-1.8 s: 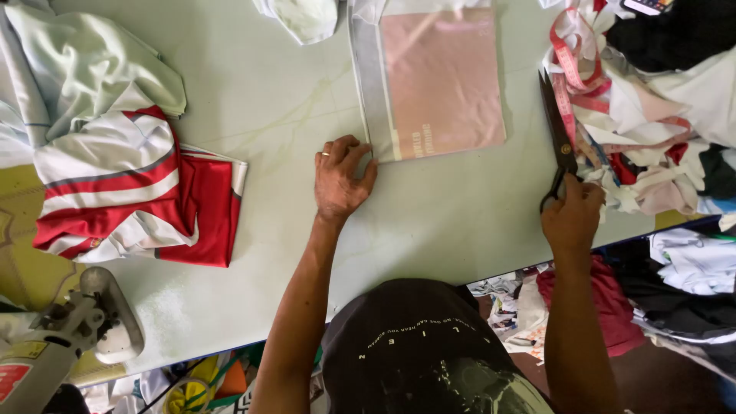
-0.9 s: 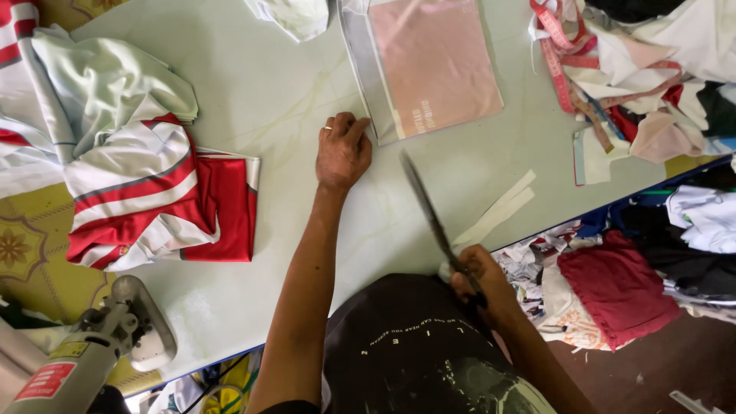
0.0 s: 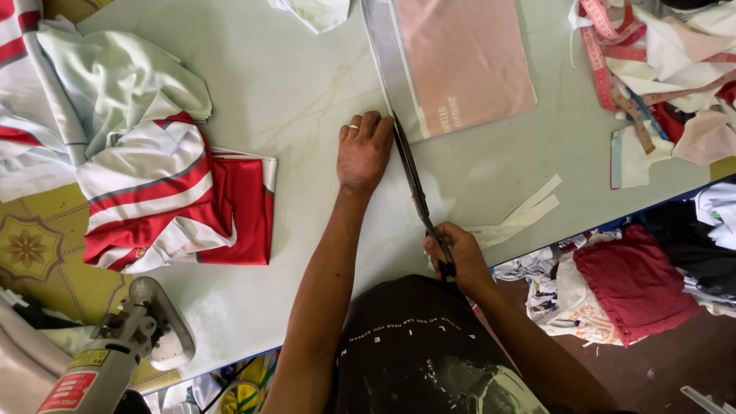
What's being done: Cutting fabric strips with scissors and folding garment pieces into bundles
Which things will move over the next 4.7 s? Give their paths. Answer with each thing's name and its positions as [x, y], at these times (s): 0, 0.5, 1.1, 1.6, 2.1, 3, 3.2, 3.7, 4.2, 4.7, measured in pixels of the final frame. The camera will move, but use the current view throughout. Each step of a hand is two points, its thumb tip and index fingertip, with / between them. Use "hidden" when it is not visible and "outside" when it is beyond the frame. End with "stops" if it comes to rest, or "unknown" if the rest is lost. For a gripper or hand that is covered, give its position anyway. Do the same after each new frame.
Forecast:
large black tailor's scissors: [420, 205] [420, 201] [417, 196] [416, 192] [416, 189] [419, 190] [416, 188] [416, 189] [409, 177] [409, 166]
bunch of white fabric offcuts: [506, 225] [505, 224] [502, 226] [502, 225] [501, 224] [500, 223] [500, 224] [500, 224] [493, 220] [491, 218]
right hand: [422, 240]/[427, 245] [416, 237]/[429, 245] [413, 230]/[423, 240] [412, 227]/[422, 237] [416, 224]/[421, 234] [420, 223]/[425, 233] [416, 225]/[425, 233] [410, 231]/[426, 238] [409, 209]/[416, 224] [414, 194]/[419, 211]

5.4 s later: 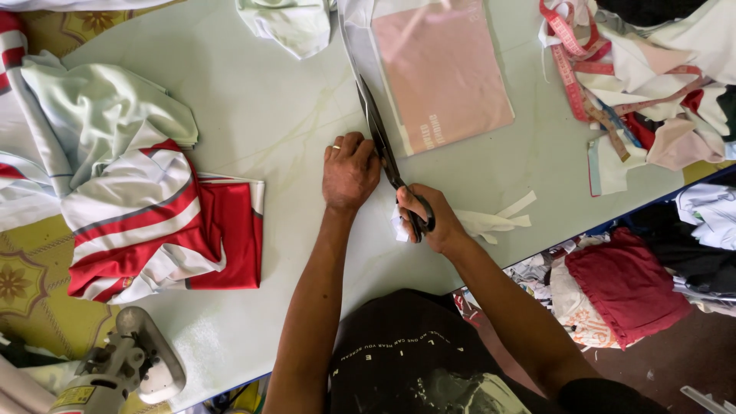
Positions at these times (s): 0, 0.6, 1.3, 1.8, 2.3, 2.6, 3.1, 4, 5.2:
large black tailor's scissors: [389, 163] [386, 150] [380, 137] [383, 123] [390, 131] [387, 143] [448, 205] [544, 135] [550, 116]
bunch of white fabric offcuts: [476, 221] [474, 216] [473, 211] [482, 201] [492, 210] [496, 213] [472, 260] [461, 218] [461, 218]
thin white fabric strip: hidden hidden hidden hidden hidden [322, 108] [328, 151] [333, 165] [333, 165]
left hand: [369, 151]/[371, 153] [368, 152]/[370, 154] [367, 154]/[371, 156] [374, 155]/[373, 152] [371, 157]/[369, 157] [349, 161]/[348, 156] [348, 221]/[348, 218] [406, 223]/[411, 212] [386, 210]/[373, 189]
right hand: [397, 187]/[400, 205] [394, 171]/[398, 190] [387, 163]/[396, 180] [383, 152]/[395, 168] [385, 159]/[398, 170] [382, 174]/[401, 183] [474, 252]/[463, 242] [534, 182]/[535, 176] outside

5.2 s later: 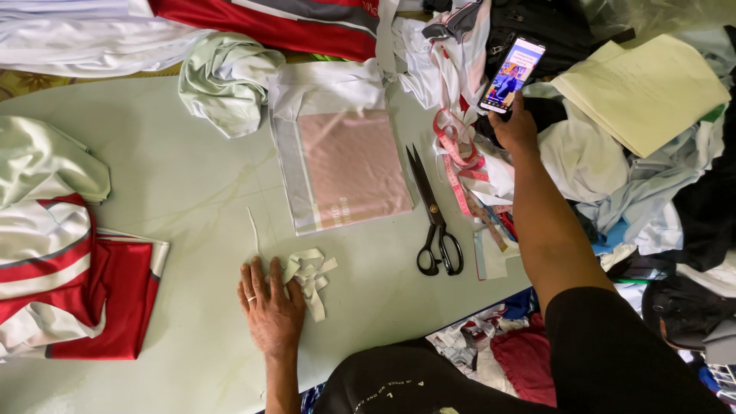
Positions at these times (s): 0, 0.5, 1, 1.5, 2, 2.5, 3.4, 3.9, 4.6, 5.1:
small folded pink fabric piece with white border: [340, 149] [340, 149] [340, 149] [340, 149] [340, 149] [340, 149] [214, 136] [82, 105] stops
red and gray printed fabric panel with pale reverse: [270, 17] [270, 17] [270, 17] [270, 17] [270, 17] [270, 17] [270, 17] [270, 17] [270, 17] outside
bunch of white fabric offcuts: [308, 276] [308, 276] [308, 276] [309, 290] [454, 366] hidden hidden hidden hidden hidden
thin white fabric strip: [254, 232] [254, 232] [254, 232] [287, 273] hidden hidden hidden hidden hidden hidden
left hand: [286, 281]/[274, 261] [282, 282]/[274, 264] [307, 286]/[280, 264] [280, 277]/[277, 268] [229, 204]/[227, 199] [258, 145]/[245, 126] [143, 111]/[160, 71] [112, 149]/[92, 138] [220, 75]/[212, 61] [279, 166]/[282, 160]
right hand: [491, 111]/[520, 87] [494, 114]/[519, 95] [488, 125]/[506, 103] [310, 306]/[289, 279] [469, 366]/[454, 369] [436, 356]/[440, 353] [358, 71]/[363, 72] [533, 84]/[538, 87] [520, 76]/[514, 69] [399, 63]/[397, 66]

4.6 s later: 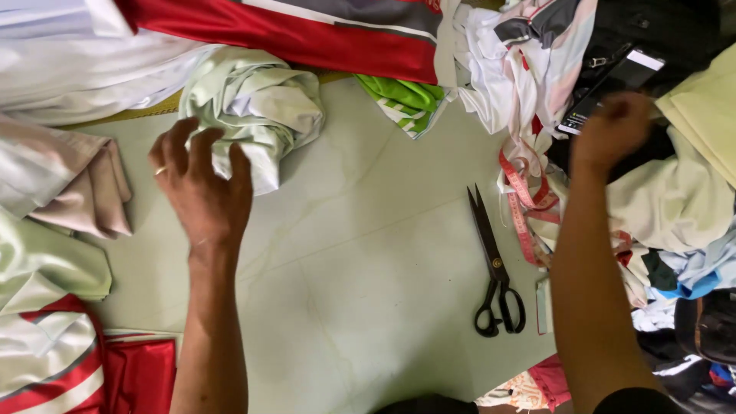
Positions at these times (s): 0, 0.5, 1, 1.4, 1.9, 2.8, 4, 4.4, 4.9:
red and gray printed fabric panel with pale reverse: [293, 32] [307, 38] [343, 229] [328, 380] [319, 404] [347, 398] outside [276, 397] [259, 410]
left hand: [231, 147]/[219, 131] [317, 261]/[321, 256] [326, 405]/[326, 399] outside/[374, 381] outside [399, 398]/[388, 389] unknown
right hand: [616, 107]/[610, 99] [458, 87]/[457, 94] [405, 402]/[403, 370] [501, 320]/[502, 300] [411, 374]/[420, 369] [431, 351]/[437, 345] [536, 412]/[522, 399] outside outside

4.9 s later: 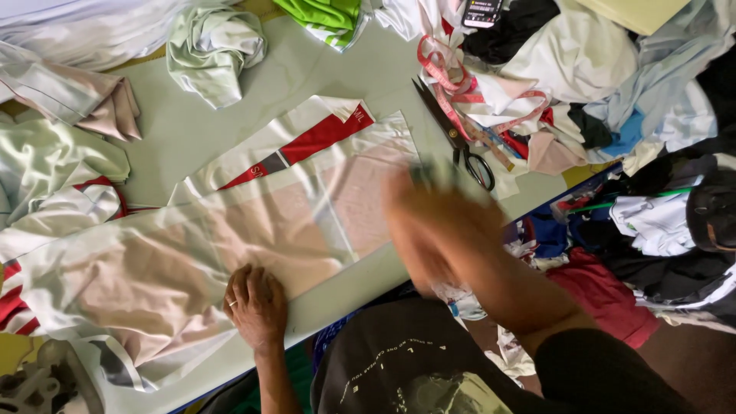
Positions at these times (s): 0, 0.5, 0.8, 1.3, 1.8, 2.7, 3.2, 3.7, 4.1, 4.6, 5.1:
large black tailor's scissors: [454, 137] [472, 135] stops
red and gray printed fabric panel with pale reverse: [236, 236] [236, 236] [239, 246] [262, 266] [204, 207] [277, 231] [274, 234] [273, 226] [275, 223] [272, 213] [277, 211]
left hand: [267, 279]/[260, 270] [207, 318]/[207, 319] [170, 328]/[163, 343] [127, 379]/[102, 369] outside [159, 360]/[137, 360] [241, 243]/[224, 234] [195, 232]/[190, 235] [196, 232]/[190, 235] [155, 203]/[155, 206] [157, 193]/[159, 193]
right hand: [382, 164]/[375, 155] [468, 165]/[463, 148] [429, 208]/[440, 209] [464, 214]/[462, 204] [487, 140]/[491, 130] [441, 200]/[446, 193] [397, 122]/[403, 116] [411, 147]/[417, 143] [410, 156]/[416, 149] [387, 102]/[393, 96] [378, 93]/[385, 89]

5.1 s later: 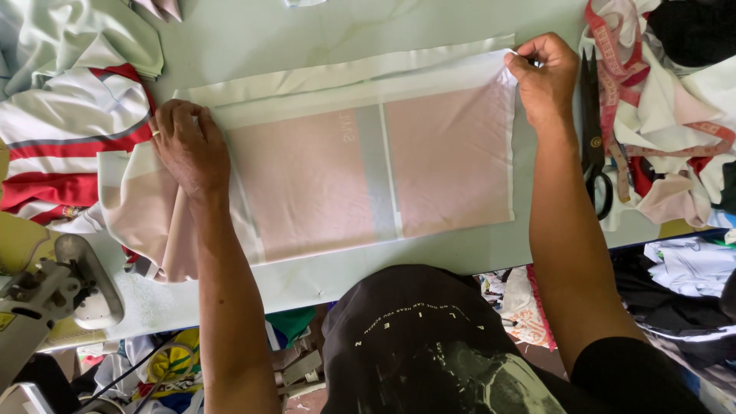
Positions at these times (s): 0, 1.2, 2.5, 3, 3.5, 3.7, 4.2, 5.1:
large black tailor's scissors: [593, 143] [593, 147] [386, 275] [388, 278] [382, 263] [382, 251] [376, 226] [368, 185]
left hand: [198, 115]/[200, 118] [322, 149]/[302, 135] [311, 151]/[296, 134] [310, 151]/[296, 132] [309, 150]/[294, 132] stops
right hand: [507, 55]/[520, 56] [577, 200]/[586, 199] [379, 325]/[386, 316] [376, 328]/[383, 316] [369, 305]/[379, 313] [368, 295]/[383, 303] [359, 264]/[378, 280] [347, 224]/[370, 244]

